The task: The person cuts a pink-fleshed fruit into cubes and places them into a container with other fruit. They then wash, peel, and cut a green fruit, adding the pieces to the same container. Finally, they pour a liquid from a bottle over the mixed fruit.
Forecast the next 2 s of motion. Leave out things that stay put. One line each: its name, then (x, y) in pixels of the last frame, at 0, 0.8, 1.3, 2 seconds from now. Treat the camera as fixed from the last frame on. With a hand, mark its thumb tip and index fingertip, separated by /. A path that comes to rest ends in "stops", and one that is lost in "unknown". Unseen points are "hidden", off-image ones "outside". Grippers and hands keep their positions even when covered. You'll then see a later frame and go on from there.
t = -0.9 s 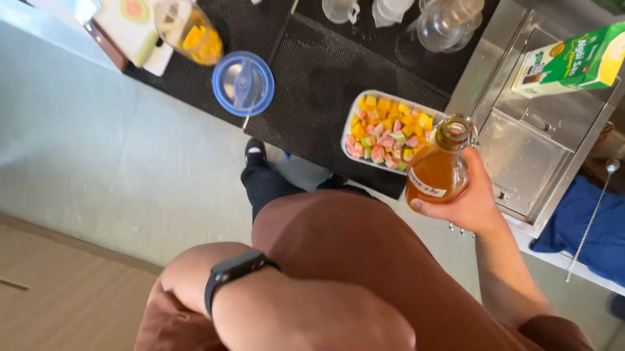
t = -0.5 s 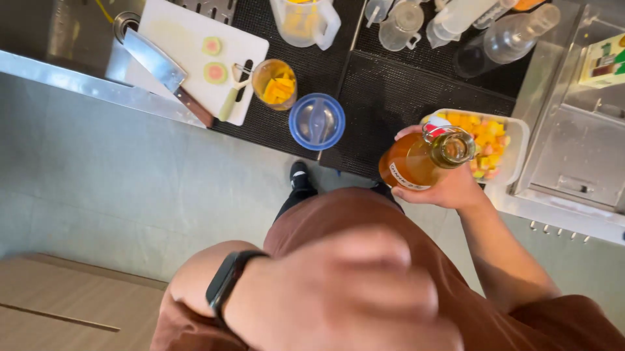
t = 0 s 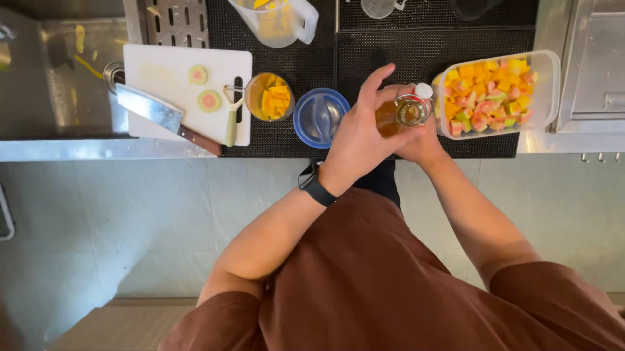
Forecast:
swing-top glass bottle of amber liquid: (398, 114) (416, 110) (412, 115) (423, 110)
left hand: (425, 132)/(390, 64) (433, 126)/(404, 75) (428, 128)/(403, 81) (415, 125)/(372, 61)
right hand: (370, 138)/(370, 81) (449, 86)/(447, 72) (437, 115)/(432, 98) (405, 107)/(427, 87)

